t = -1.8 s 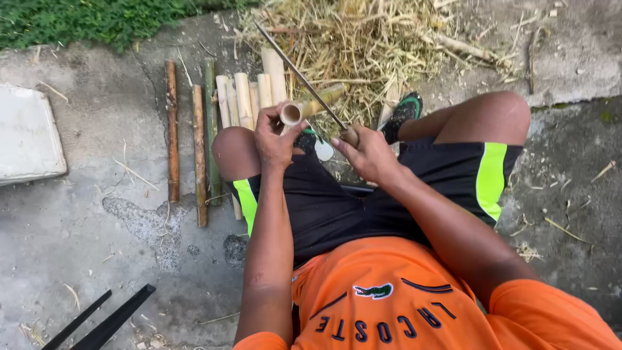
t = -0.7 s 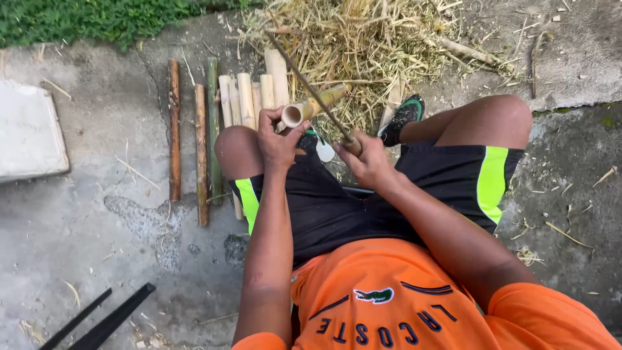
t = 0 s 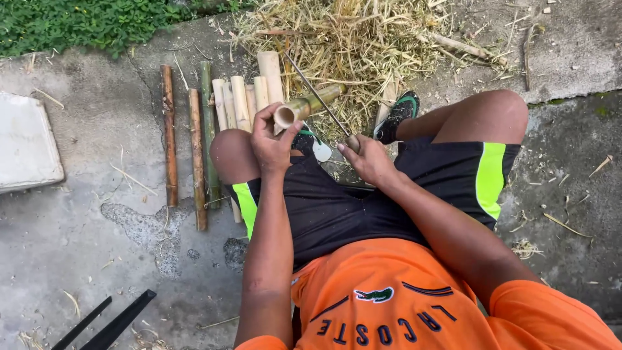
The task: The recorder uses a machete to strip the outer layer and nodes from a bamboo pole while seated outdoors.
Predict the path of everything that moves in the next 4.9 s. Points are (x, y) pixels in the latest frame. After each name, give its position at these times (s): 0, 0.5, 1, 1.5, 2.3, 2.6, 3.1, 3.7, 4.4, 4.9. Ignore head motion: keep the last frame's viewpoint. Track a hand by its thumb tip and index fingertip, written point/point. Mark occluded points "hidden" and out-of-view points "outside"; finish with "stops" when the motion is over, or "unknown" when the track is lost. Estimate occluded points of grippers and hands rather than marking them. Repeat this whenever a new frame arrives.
long machete with wooden handle: (321, 101) (331, 101) (310, 101) (309, 104) (321, 112) (308, 89) (322, 103) (322, 95) (332, 112) (325, 127)
left hand: (299, 123)/(279, 106) (300, 125)/(281, 106) (299, 126)/(281, 105) (300, 129)/(278, 115) (302, 128)/(278, 117) (303, 127)/(278, 117) (298, 129)/(280, 103) (300, 136)/(283, 116) (305, 133)/(286, 115) (299, 131)/(280, 116)
right hand: (340, 147)/(359, 155) (343, 144)/(360, 155) (333, 148)/(352, 156) (335, 155)/(352, 158) (343, 152)/(354, 153) (336, 150)/(345, 153) (343, 150)/(361, 158) (341, 145)/(354, 152) (342, 152)/(350, 159) (344, 158)/(349, 161)

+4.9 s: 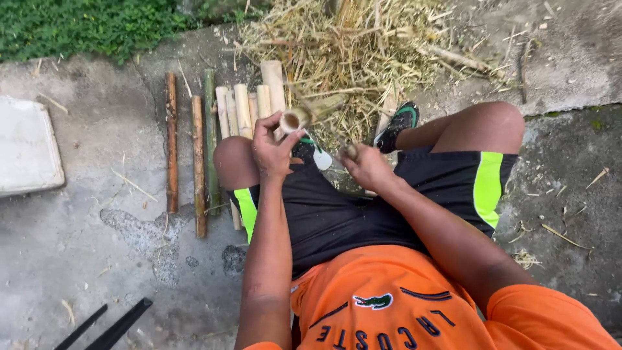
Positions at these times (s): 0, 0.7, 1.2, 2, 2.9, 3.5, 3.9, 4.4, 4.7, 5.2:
long machete with wooden handle: (325, 127) (338, 103) (317, 105) (315, 109) (329, 124) (327, 113) (330, 113) (345, 118) (323, 105) (343, 121)
left hand: (299, 131)/(281, 115) (293, 124)/(271, 108) (295, 125)/(275, 104) (296, 127)/(277, 109) (303, 126)/(283, 114) (298, 129)/(277, 117) (290, 125)/(268, 109) (290, 121)/(266, 106) (298, 126)/(278, 104) (298, 132)/(280, 114)
right hand: (343, 159)/(348, 162) (346, 146)/(360, 155) (338, 151)/(356, 159) (341, 155)/(351, 158) (340, 152)/(350, 157) (341, 152)/(358, 158) (343, 151)/(360, 161) (366, 165)/(352, 150) (342, 153)/(359, 161) (351, 159)/(355, 161)

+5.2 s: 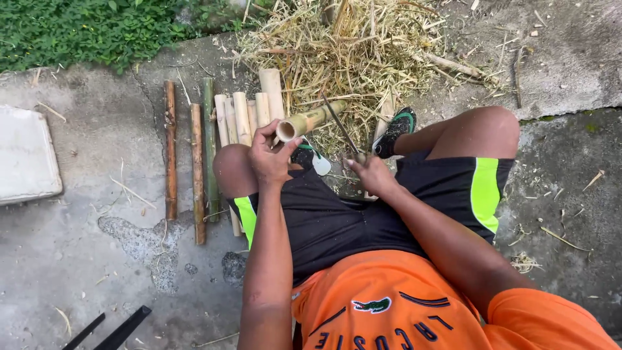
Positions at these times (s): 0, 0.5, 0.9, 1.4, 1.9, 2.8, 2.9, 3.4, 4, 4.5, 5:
long machete with wooden handle: (341, 128) (334, 123) (336, 130) (335, 127) (337, 117) (333, 122) (324, 110) (324, 110) (330, 110) (317, 103) (305, 102)
left hand: (297, 140)/(279, 122) (299, 140)/(281, 125) (295, 142)/(278, 125) (297, 144)/(280, 123) (295, 139)/(276, 125) (287, 139)/(264, 121) (292, 132)/(259, 118) (292, 138)/(276, 119) (297, 139)/(277, 123) stops
right hand: (350, 165)/(354, 167) (346, 160)/(357, 170) (346, 163)/(362, 172) (346, 160)/(359, 167) (346, 155)/(356, 164) (343, 155)/(355, 164) (341, 152)/(352, 161) (343, 153)/(361, 163) (342, 151)/(355, 164) (337, 153)/(351, 162) (331, 156)/(343, 160)

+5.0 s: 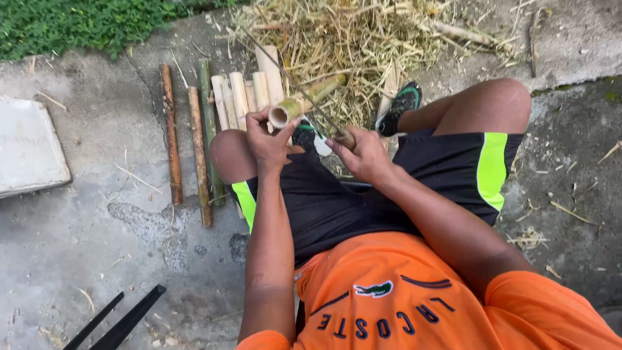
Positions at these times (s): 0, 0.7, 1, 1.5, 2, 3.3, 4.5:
long machete with wooden handle: (299, 87) (323, 111) (319, 105) (307, 83) (311, 87) (320, 100) (334, 93)
right hand: (329, 142)/(343, 146) (342, 143)/(358, 148) (343, 142)/(348, 139) (333, 141)/(351, 146) (334, 140)/(349, 147) (341, 146)/(359, 155) (351, 144)/(359, 148)

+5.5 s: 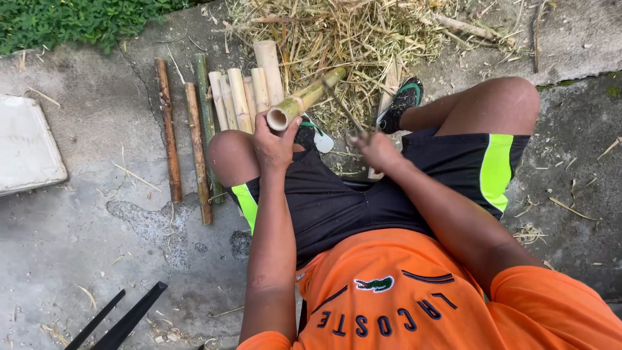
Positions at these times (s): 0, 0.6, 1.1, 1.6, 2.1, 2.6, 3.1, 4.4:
long machete with wooden handle: (341, 105) (372, 82) (429, 71) (417, 80) (423, 84) (397, 127) (419, 193) (418, 194)
partly peeled green bamboo pole: (306, 97) (322, 107) (328, 132) (314, 95) (313, 90) (333, 91) (350, 99) (351, 101)
left hand: (298, 119)/(278, 112) (296, 120)/(328, 127) (325, 171)/(330, 171) (321, 192)/(324, 176) (327, 195)/(328, 174) (332, 154)/(346, 144) (355, 144)/(360, 141) (372, 147)/(365, 137)
right hand: (352, 139)/(357, 148) (373, 135)/(378, 145) (416, 143)/(421, 158) (409, 159)/(415, 171) (414, 163)/(420, 172) (410, 207)/(433, 203) (444, 252)/(462, 243) (444, 250)/(475, 257)

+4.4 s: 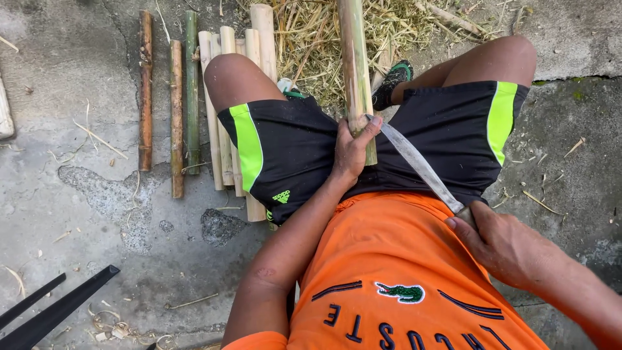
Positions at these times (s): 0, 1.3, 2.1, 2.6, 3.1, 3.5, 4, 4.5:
long machete with wooden handle: (421, 167) (409, 158) (422, 163) (427, 162) (434, 156) (445, 150) (418, 163) (424, 124)
right hand: (449, 221)/(478, 229) (418, 211)/(447, 214) (452, 216)/(480, 228) (456, 213)/(485, 226) (471, 205)/(508, 223) (495, 198)/(503, 197) (434, 217)/(463, 216) (439, 183)/(464, 190)

